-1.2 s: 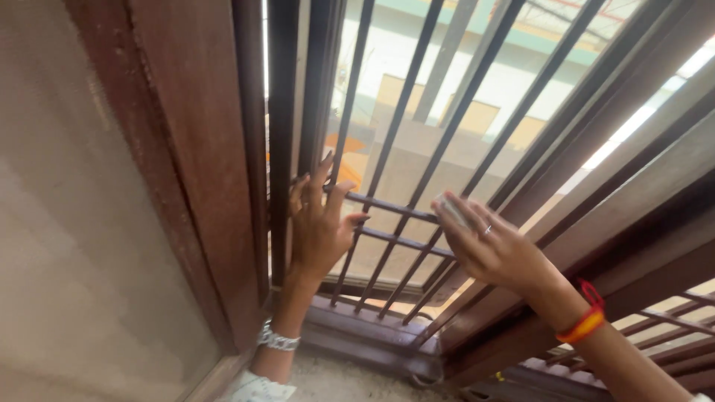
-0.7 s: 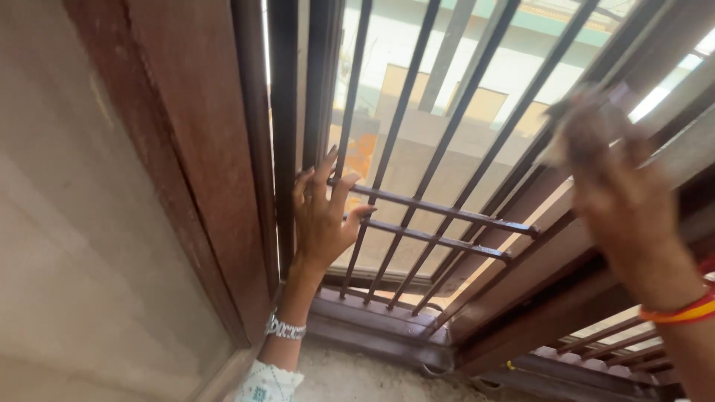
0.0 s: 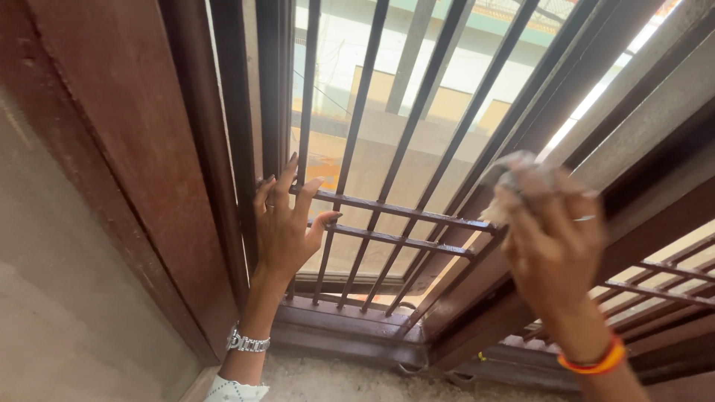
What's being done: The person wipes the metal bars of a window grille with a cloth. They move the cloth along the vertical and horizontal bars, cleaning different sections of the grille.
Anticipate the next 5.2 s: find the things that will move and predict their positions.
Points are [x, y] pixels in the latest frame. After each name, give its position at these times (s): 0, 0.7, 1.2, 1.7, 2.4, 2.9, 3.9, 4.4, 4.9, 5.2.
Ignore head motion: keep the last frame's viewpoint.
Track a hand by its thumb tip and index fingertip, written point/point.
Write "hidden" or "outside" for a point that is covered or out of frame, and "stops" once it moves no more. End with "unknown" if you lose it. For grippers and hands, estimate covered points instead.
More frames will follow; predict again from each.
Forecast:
small white cloth: [512, 188] [439, 233] [477, 225] [411, 220] [433, 232] [409, 220] [328, 198] [289, 191] [339, 200] [370, 212]
left hand: [339, 214]/[319, 183] [335, 213]/[314, 182] [338, 211]/[318, 179] [337, 213]/[317, 181] [337, 210]/[316, 179] [335, 212]/[314, 179] [285, 186]/[282, 161] [246, 172]/[259, 158] [329, 182]/[287, 151] [309, 142]/[306, 149]
right hand: [519, 189]/[504, 178] [456, 246]/[443, 205] [470, 234]/[468, 212] [410, 231]/[406, 228] [441, 227]/[438, 212] [415, 226]/[411, 204] [328, 202]/[318, 189] [273, 198]/[262, 171] [351, 213]/[336, 191] [375, 223]/[367, 207]

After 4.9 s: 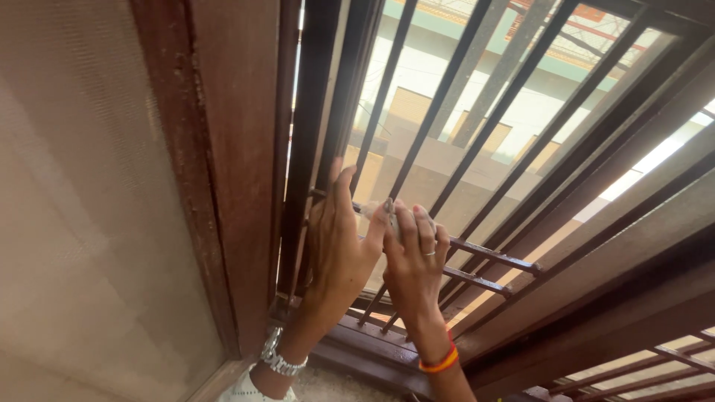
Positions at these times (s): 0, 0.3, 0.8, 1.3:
small white cloth: [391, 218] [424, 235] [481, 235] [516, 235]
left hand: [388, 200]/[352, 165] [370, 159]/[365, 164] stops
right hand: [400, 232]/[390, 209] [427, 246]/[421, 230] [464, 248]/[470, 229] [479, 245]/[501, 226]

